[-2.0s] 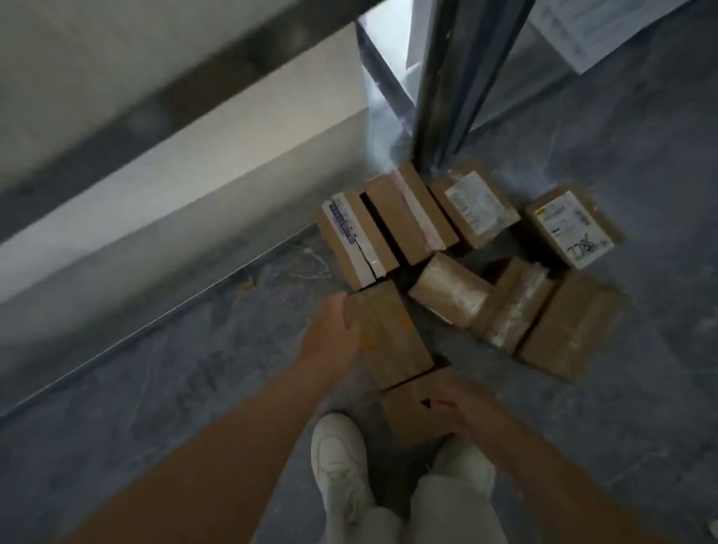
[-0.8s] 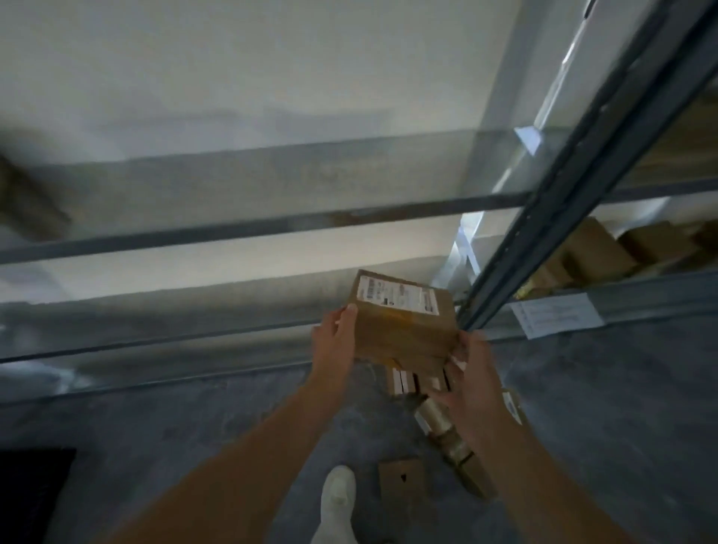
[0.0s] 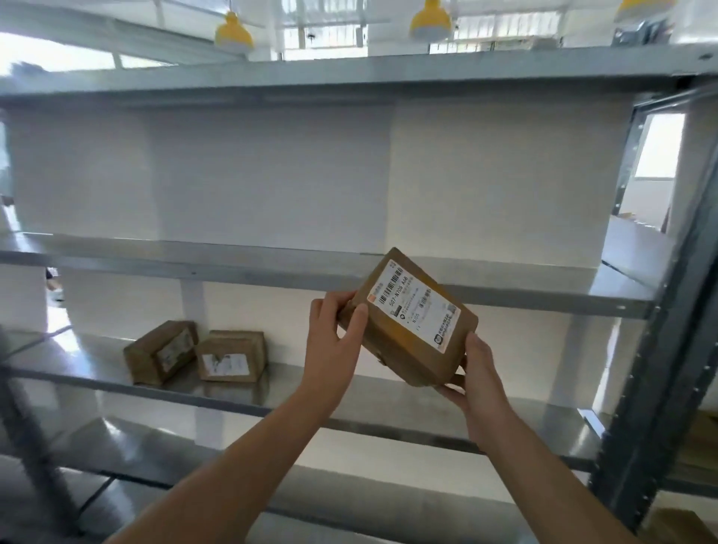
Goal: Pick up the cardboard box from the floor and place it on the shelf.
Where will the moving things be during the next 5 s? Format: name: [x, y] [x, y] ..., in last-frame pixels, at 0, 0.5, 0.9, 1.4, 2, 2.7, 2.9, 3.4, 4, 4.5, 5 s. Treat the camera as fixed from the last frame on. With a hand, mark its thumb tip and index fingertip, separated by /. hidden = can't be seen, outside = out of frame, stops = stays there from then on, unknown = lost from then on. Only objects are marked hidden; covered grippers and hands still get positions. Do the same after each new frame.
brown cardboard box with yellowish tape and white label: [411, 317] [280, 299] [130, 291] outside outside outside outside outside outside outside outside
left hand: [362, 304]/[361, 296] [233, 295]/[228, 286] [91, 275]/[103, 263] outside outside outside outside outside outside outside outside
right hand: [471, 334]/[458, 330] [356, 287]/[333, 300] [214, 286]/[195, 299] [83, 321]/[93, 333] outside outside outside outside outside outside outside

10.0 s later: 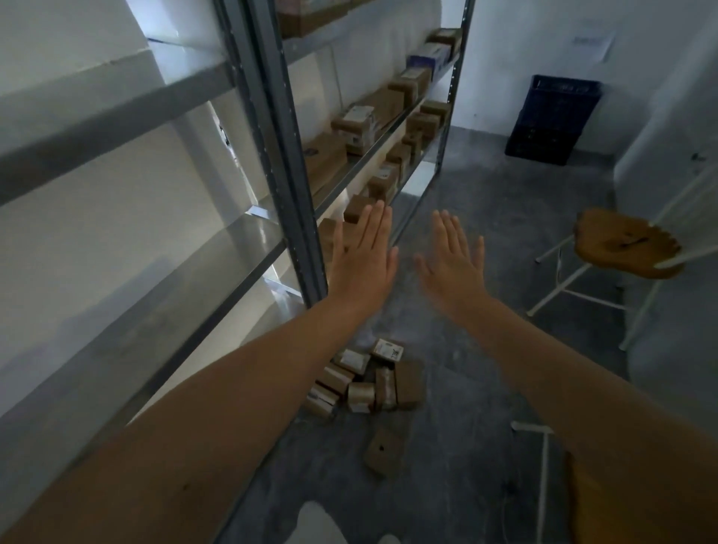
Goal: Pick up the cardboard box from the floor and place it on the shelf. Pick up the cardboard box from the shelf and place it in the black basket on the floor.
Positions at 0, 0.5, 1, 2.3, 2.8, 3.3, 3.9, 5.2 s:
small cardboard box with red stripe and white label: [360, 397] [360, 397] [360, 397] [360, 397] [359, 396] [341, 323] [332, 178] outside
left hand: [393, 245]/[382, 207] [381, 235]/[372, 206] [347, 235]/[337, 213] [345, 399]/[337, 390] [320, 408]/[320, 411] [336, 328]/[327, 327] [297, 165]/[298, 181] outside
right hand: [421, 251]/[441, 211] [413, 244]/[431, 210] [373, 237]/[386, 208] unknown

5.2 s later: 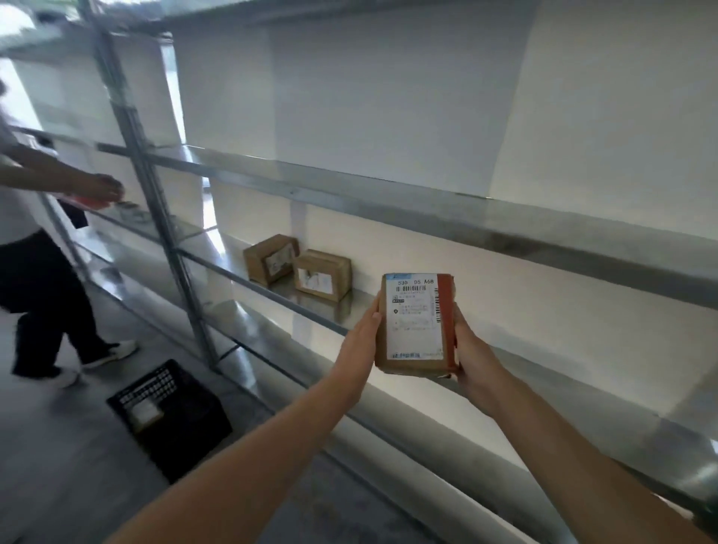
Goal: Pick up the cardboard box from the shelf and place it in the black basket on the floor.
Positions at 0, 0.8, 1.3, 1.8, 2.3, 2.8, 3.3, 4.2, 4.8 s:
small cardboard box with red stripe and white label: [416, 323] [156, 298] [134, 258] [146, 256] [128, 250] [89, 264] [100, 268] [135, 299] [158, 376]
left hand: [378, 307]/[396, 298] [140, 310]/[145, 293] [108, 277]/[106, 264] [122, 274]/[120, 263] [113, 268]/[112, 260] [77, 282]/[77, 276] [89, 284]/[87, 280] [121, 310]/[123, 311] [148, 386]/[147, 380]
right hand: [457, 299]/[420, 307] [189, 280]/[171, 295] [153, 251]/[137, 262] [156, 244]/[158, 250] [150, 247]/[152, 250] [116, 261]/[112, 267] [120, 266]/[113, 274] [149, 296]/[151, 300] [165, 378]/[168, 371]

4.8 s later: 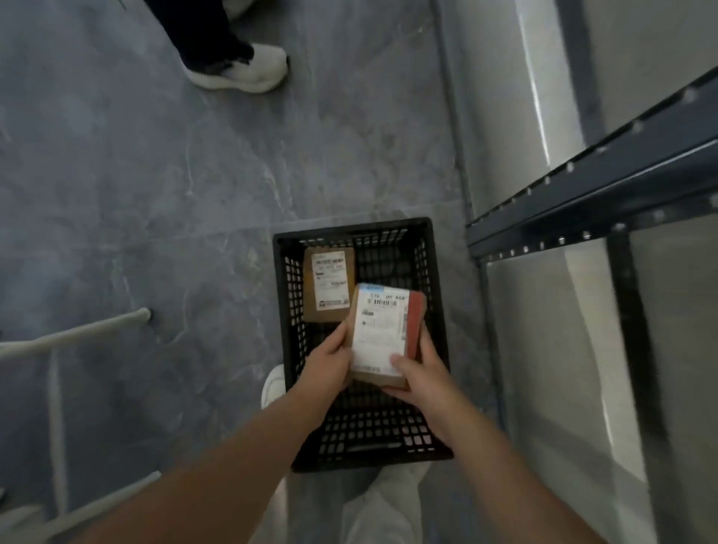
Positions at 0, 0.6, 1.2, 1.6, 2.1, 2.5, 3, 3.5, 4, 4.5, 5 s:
small cardboard box with red stripe and white label: [385, 334] [382, 271] [373, 273] [353, 271] hidden hidden hidden hidden hidden hidden hidden
left hand: [350, 358]/[358, 317] [366, 294]/[357, 273] [357, 329]/[357, 331] [340, 167]/[345, 158] unknown
right hand: [394, 360]/[411, 314] [391, 291]/[398, 264] [370, 287]/[395, 252] [360, 172]/[385, 116] unknown

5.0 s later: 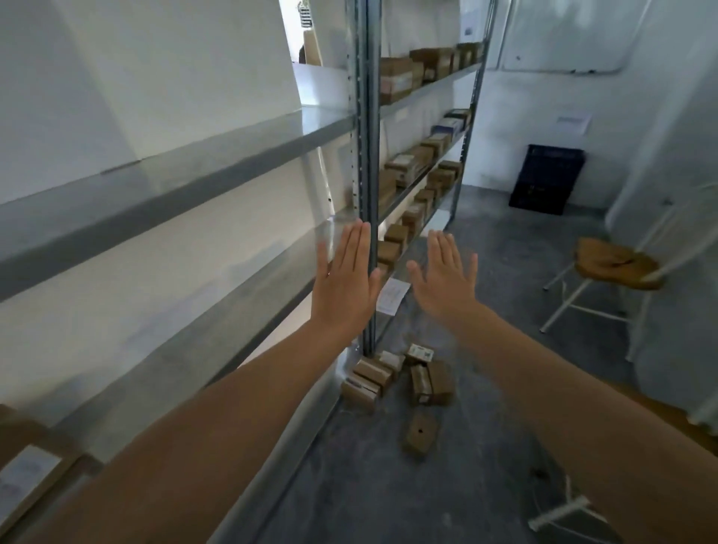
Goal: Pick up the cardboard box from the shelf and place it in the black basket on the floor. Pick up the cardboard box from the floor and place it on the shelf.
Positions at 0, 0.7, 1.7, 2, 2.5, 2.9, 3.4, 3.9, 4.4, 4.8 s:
plain brown cardboard box with clear tape: [441, 381] [441, 381] [441, 381] [441, 381] [441, 381] [441, 381] [441, 381] [442, 384] [472, 312] [499, 203]
left hand: [375, 266]/[361, 226] [413, 277]/[409, 247] [487, 235]/[488, 211] [479, 218]/[478, 197] [445, 237]/[445, 222] [444, 262]/[444, 253] [436, 327]/[433, 324] [440, 367]/[436, 364] [460, 296]/[462, 293] [488, 186]/[488, 192]
right hand: [414, 260]/[434, 230] [456, 281]/[476, 259] [520, 242]/[535, 229] [502, 223]/[516, 211] [461, 224]/[472, 214] [466, 272]/[476, 270] [463, 357]/[474, 360] [457, 382]/[449, 392] [490, 315]/[485, 324] [513, 212]/[520, 218]

